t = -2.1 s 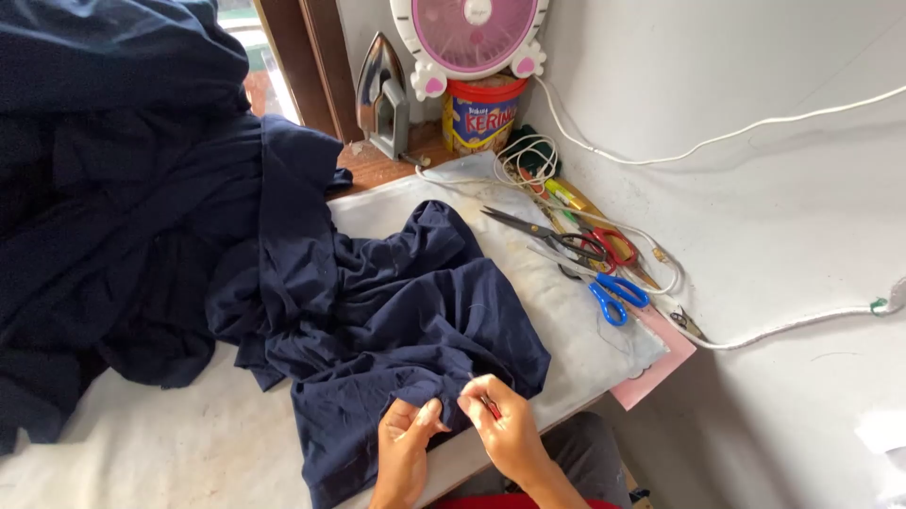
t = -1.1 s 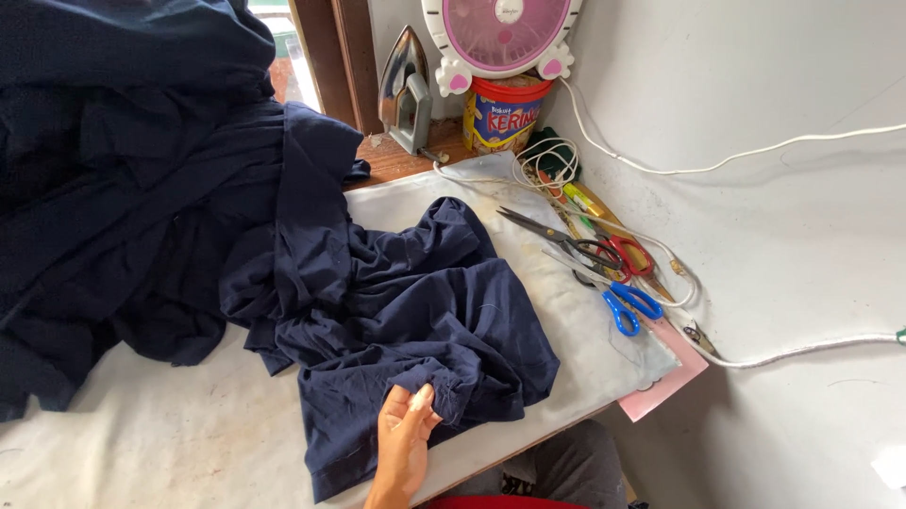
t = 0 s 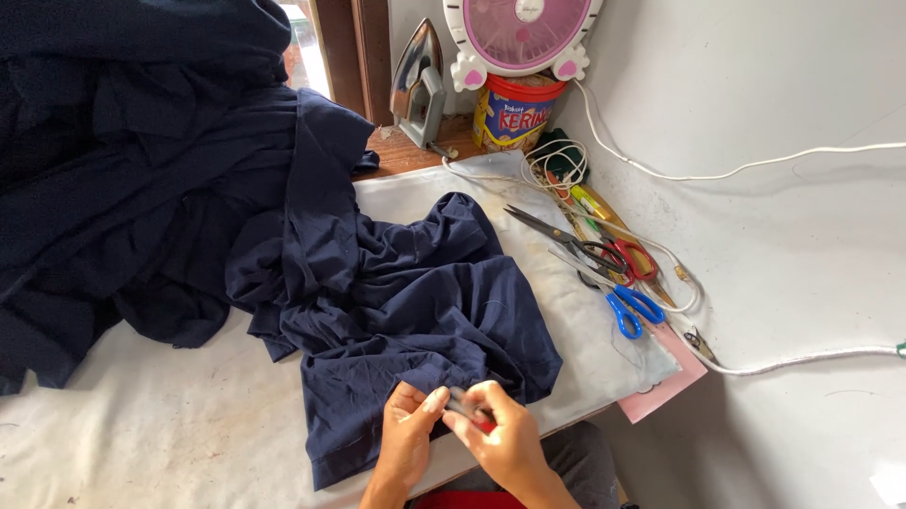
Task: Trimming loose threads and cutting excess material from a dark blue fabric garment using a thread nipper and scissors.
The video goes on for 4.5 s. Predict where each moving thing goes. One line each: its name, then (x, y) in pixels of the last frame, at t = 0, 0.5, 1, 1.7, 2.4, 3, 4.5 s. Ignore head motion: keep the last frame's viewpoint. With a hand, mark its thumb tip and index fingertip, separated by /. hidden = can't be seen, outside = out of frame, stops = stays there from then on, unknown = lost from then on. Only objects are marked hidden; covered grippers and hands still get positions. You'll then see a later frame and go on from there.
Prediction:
red thread nipper: (471, 410) (488, 410) (487, 449) (501, 417) (503, 423) (483, 411) (494, 451)
left hand: (441, 392)/(436, 391) (434, 386)/(431, 385) (434, 385)/(430, 394) (425, 388)/(434, 422) (425, 384)/(437, 409) (431, 405)/(426, 400) (416, 367)/(414, 386)
right hand: (453, 418)/(469, 411) (472, 418)/(481, 410) (459, 450)/(462, 466) (470, 411)/(471, 416) (474, 422)/(473, 416) (468, 408)/(467, 397) (466, 420)/(482, 458)

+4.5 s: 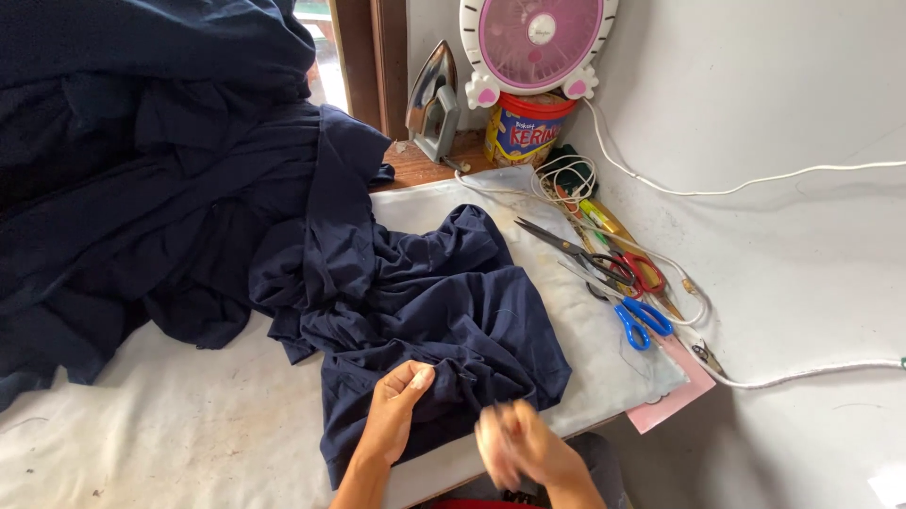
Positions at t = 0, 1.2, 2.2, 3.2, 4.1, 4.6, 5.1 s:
red thread nipper: (507, 450) (481, 431) (483, 396) (456, 421) (483, 388) (491, 336) (474, 369)
left hand: (430, 369)/(428, 387) (432, 370)/(434, 384) (430, 367)/(435, 376) (436, 374)/(443, 365) (432, 368)/(441, 355) (438, 372)/(436, 383) (437, 370)/(436, 380)
right hand: (479, 419)/(494, 457) (463, 414)/(472, 434) (474, 407)/(479, 389) (440, 423)/(434, 417) (481, 393)/(474, 381) (483, 348)/(494, 342) (462, 382)/(461, 386)

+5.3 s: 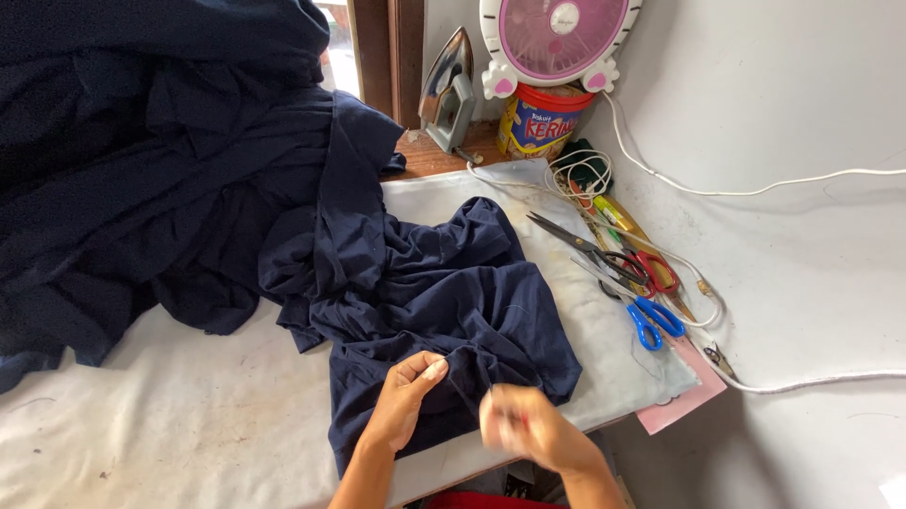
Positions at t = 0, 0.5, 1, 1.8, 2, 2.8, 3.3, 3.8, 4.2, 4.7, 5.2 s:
red thread nipper: (510, 420) (492, 390) (487, 382) (485, 389) (481, 386) (473, 434) (483, 391) (486, 390) (482, 390) (472, 414) (483, 395)
left hand: (445, 363)/(445, 374) (442, 366)/(452, 350) (446, 369)/(454, 352) (446, 369)/(452, 353) (446, 369)/(454, 354) (443, 364)/(449, 349) stops
right hand: (489, 427)/(497, 442) (479, 400)/(486, 378) (475, 390)/(480, 378) (473, 397)/(480, 383) (470, 395)/(478, 380) (454, 437)/(464, 441) (468, 400)/(479, 381) (473, 396)/(482, 383) (469, 396)/(475, 386) (460, 414)/(455, 415) (467, 405)/(475, 387)

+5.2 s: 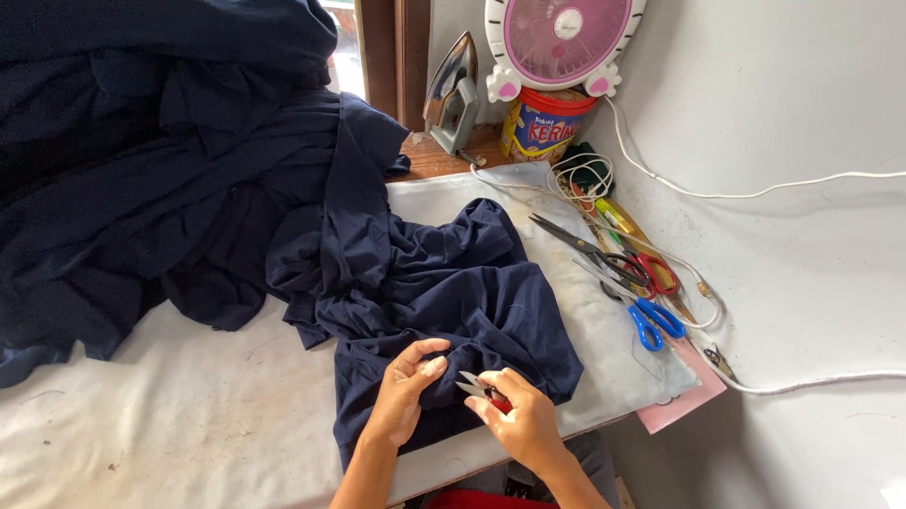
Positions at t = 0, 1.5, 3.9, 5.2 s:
dark blue shirt: (447, 320) (447, 321) (385, 346) (382, 349)
red thread nipper: (486, 392) (486, 408) (569, 366) (530, 404)
left hand: (444, 361)/(448, 347) (447, 365)/(454, 349) (83, 430)/(88, 394) (490, 416)/(485, 410)
right hand: (469, 402)/(478, 384) (467, 407)/(478, 424) (563, 367)/(559, 356) (508, 398)/(509, 409)

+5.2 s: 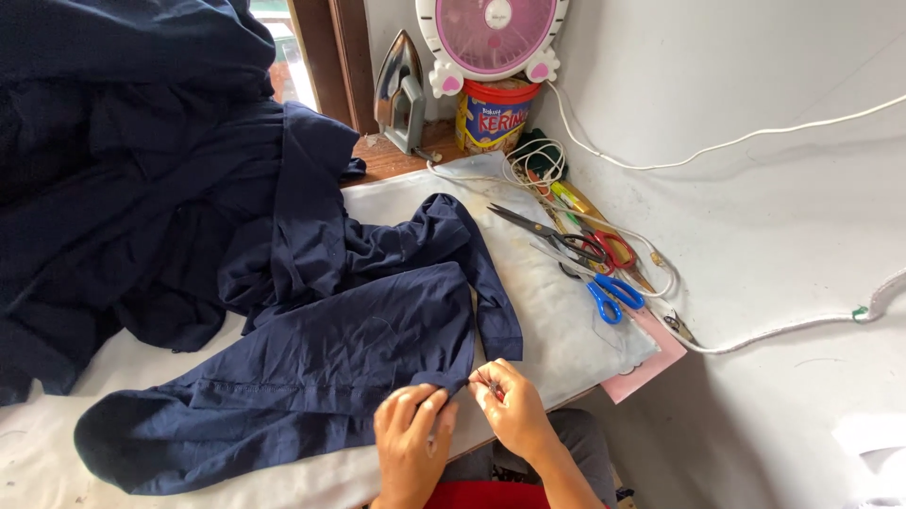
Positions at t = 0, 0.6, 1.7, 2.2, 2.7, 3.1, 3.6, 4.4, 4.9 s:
dark blue shirt: (344, 351) (347, 353) (342, 352) (343, 355) (342, 354) (342, 355) (343, 358) (356, 348) (428, 353)
red thread nipper: (494, 387) (497, 429) (479, 405) (495, 416) (480, 411) (487, 401) (530, 386) (509, 397) (645, 390)
left hand: (453, 403)/(446, 397) (437, 386)/(431, 399) (443, 398)/(431, 404) (443, 400)/(431, 402) (437, 397)/(432, 399) (438, 399)/(434, 396) (443, 401)/(457, 383) (402, 383)/(393, 411) (277, 478)/(335, 502)
right hand: (473, 384)/(474, 395) (466, 429)/(477, 424) (462, 410)/(494, 425) (480, 404)/(480, 424) (459, 421)/(472, 413) (468, 402)/(482, 409) (501, 384)/(498, 389) (500, 400)/(502, 393) (639, 382)/(644, 369)

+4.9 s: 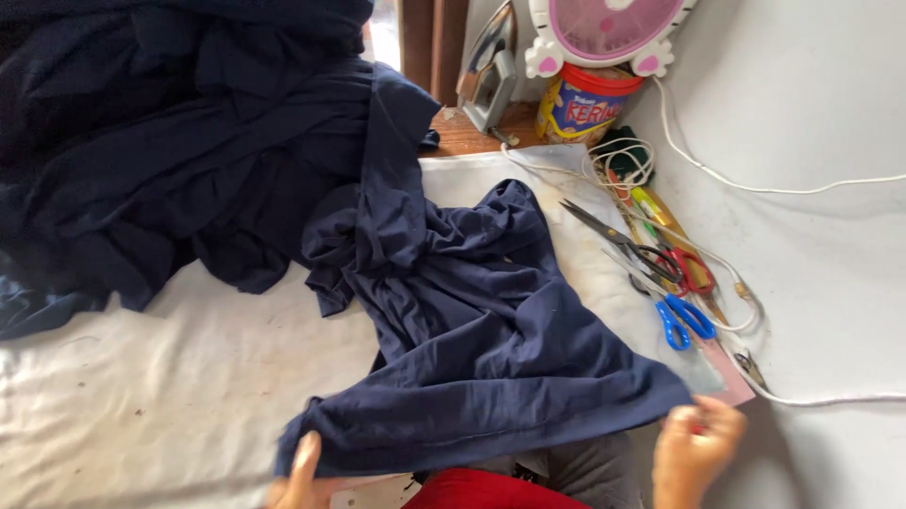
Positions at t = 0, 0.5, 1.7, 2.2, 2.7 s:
dark blue shirt: (474, 339) (475, 361) (464, 172) (442, 238) (442, 238)
red thread nipper: (697, 424) (719, 425) (662, 248) (609, 307) (609, 307)
left hand: (317, 431)/(366, 466) (261, 442)/(241, 425) (239, 130)/(232, 134) (285, 296)/(293, 296) (460, 423)/(464, 406)
right hand: (692, 415)/(701, 402) (683, 428)/(687, 396) (667, 265)/(653, 235) (661, 305)/(657, 284) (676, 323)/(684, 324)

